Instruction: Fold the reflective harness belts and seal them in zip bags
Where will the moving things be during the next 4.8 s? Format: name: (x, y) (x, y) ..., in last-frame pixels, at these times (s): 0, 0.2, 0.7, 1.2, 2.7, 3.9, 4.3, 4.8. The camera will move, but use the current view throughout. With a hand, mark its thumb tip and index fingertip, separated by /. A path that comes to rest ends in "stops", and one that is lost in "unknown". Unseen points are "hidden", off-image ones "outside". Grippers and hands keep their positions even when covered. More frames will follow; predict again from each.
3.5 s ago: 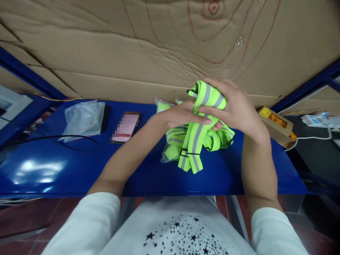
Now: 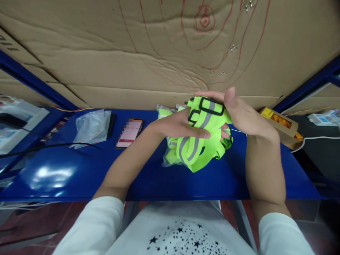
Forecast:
neon reflective harness belt: (205, 126) (206, 121) (213, 107) (222, 101) (208, 111) (203, 99) (205, 131) (207, 136)
left hand: (215, 138)/(221, 132) (213, 137)/(212, 123) (214, 128)/(214, 119) (217, 127)/(216, 116) (215, 125)/(213, 115) (210, 112)/(205, 109) (208, 143)/(201, 116) (132, 114)/(130, 105)
right hand: (217, 94)/(194, 96) (199, 126)/(194, 91) (205, 100)/(212, 80) (214, 98)/(221, 75) (217, 85)/(207, 94) (201, 92)/(204, 89) (204, 138)/(199, 123) (205, 139)/(205, 129)

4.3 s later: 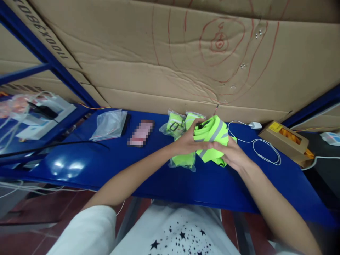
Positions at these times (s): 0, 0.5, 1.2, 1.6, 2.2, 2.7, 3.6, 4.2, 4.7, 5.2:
neon reflective harness belt: (211, 137) (213, 142) (211, 144) (209, 144) (221, 137) (211, 143) (211, 146) (216, 148) (211, 151) (204, 154)
clear zip bag: (109, 124) (109, 124) (106, 123) (116, 121) (173, 142) (174, 149) (172, 148) (174, 149) (173, 145) (173, 149)
left hand: (214, 148)/(209, 123) (147, 116)/(146, 108) (107, 132)/(106, 135) (118, 122)/(115, 117) (199, 177)/(204, 147) (194, 179)/(198, 142) (198, 175)/(198, 139) (200, 173)/(197, 138) (199, 171)/(194, 132) (196, 172)/(195, 137)
right hand: (211, 143)/(207, 129) (211, 145)/(212, 135) (208, 145)/(209, 137) (207, 146)/(208, 138) (221, 135)/(217, 133) (211, 142)/(207, 136) (212, 148)/(204, 140) (220, 153)/(208, 145) (209, 154)/(207, 146) (201, 159)/(202, 142)

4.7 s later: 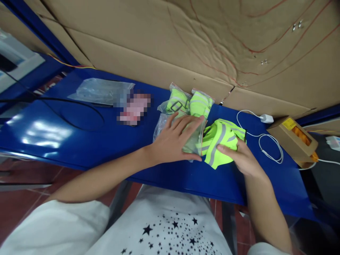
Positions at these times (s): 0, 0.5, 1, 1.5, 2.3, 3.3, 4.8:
neon reflective harness belt: (219, 143) (211, 146) (209, 151) (203, 154) (219, 149) (201, 131) (188, 157)
clear zip bag: (178, 133) (176, 137) (178, 137) (173, 137) (177, 133) (181, 130) (190, 151)
left hand: (203, 164)/(204, 118) (198, 162)/(204, 123) (197, 167)/(204, 128) (193, 161)/(205, 134) (203, 154)/(232, 131) (215, 144)/(245, 131) (198, 140)/(198, 128)
right hand: (217, 147)/(215, 136) (206, 151)/(211, 131) (205, 146)/(204, 139) (202, 149)/(200, 142) (215, 143)/(220, 143) (212, 144)/(215, 137) (212, 142)/(215, 142)

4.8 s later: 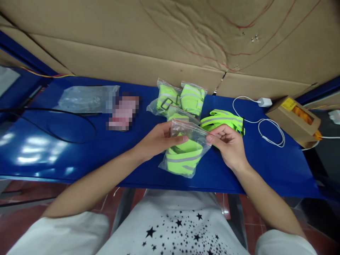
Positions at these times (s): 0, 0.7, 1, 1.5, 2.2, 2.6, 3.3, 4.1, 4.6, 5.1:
neon reflective harness belt: (183, 156) (182, 152) (181, 154) (184, 161) (184, 166) (184, 167) (184, 171) (220, 106) (225, 103) (225, 103)
neon reflective harness belt: (224, 122) (224, 122) (224, 122) (224, 122) (224, 122) (224, 122) (224, 122) (224, 122) (220, 130) (220, 126)
clear zip bag: (184, 149) (184, 147) (183, 150) (185, 157) (185, 162) (185, 163) (184, 166) (227, 107) (230, 103) (230, 103)
clear zip bag: (88, 99) (88, 99) (88, 99) (88, 99) (88, 99) (88, 99) (88, 99) (88, 99) (90, 97) (177, 100)
left hand: (190, 137)/(191, 124) (184, 123)/(188, 129) (185, 126)/(190, 131) (190, 136)/(194, 137) (191, 138)/(197, 139) (191, 140)/(197, 142) (189, 140)/(191, 142) (109, 85)/(111, 75) (95, 96)/(100, 99) (172, 119)/(186, 109)
right hand: (207, 136)/(211, 135) (211, 133)/(215, 137) (208, 137)/(210, 138) (206, 141)/(207, 142) (201, 145)/(202, 146) (199, 146)/(201, 147) (196, 147)/(196, 145) (254, 99)/(246, 102) (221, 131)/(221, 115) (208, 139)/(217, 113)

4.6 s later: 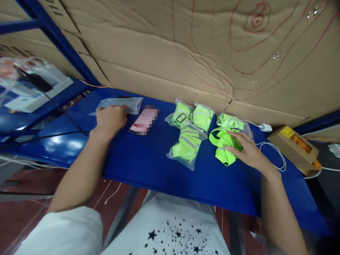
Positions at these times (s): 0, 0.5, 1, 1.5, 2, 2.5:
neon reflective harness belt: (225, 146) (229, 143) (240, 140) (258, 149) (225, 168) (225, 175)
clear zip bag: (120, 106) (189, 116) (191, 115) (190, 117) stops
left hand: (131, 106)/(130, 108) (186, 131)/(198, 124) (217, 134)/(226, 122) (227, 159)/(244, 136) (232, 163)/(232, 149) (212, 222)/(210, 210)
right hand: (226, 147)/(226, 133) (213, 153)/(223, 131) (236, 135)/(232, 136) (269, 130)/(257, 124) (294, 141)/(316, 127) (225, 222)/(224, 220)

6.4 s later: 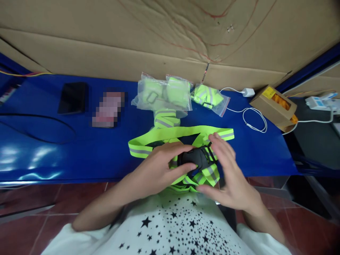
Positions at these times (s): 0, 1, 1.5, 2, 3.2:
neon reflective harness belt: (190, 156) (200, 117) (182, 112) (177, 119) (193, 117)
left hand: (195, 164)/(196, 153) (239, 56)/(212, 35) (220, 49)/(208, 21) (202, 65)/(202, 34) (220, 116)/(218, 103)

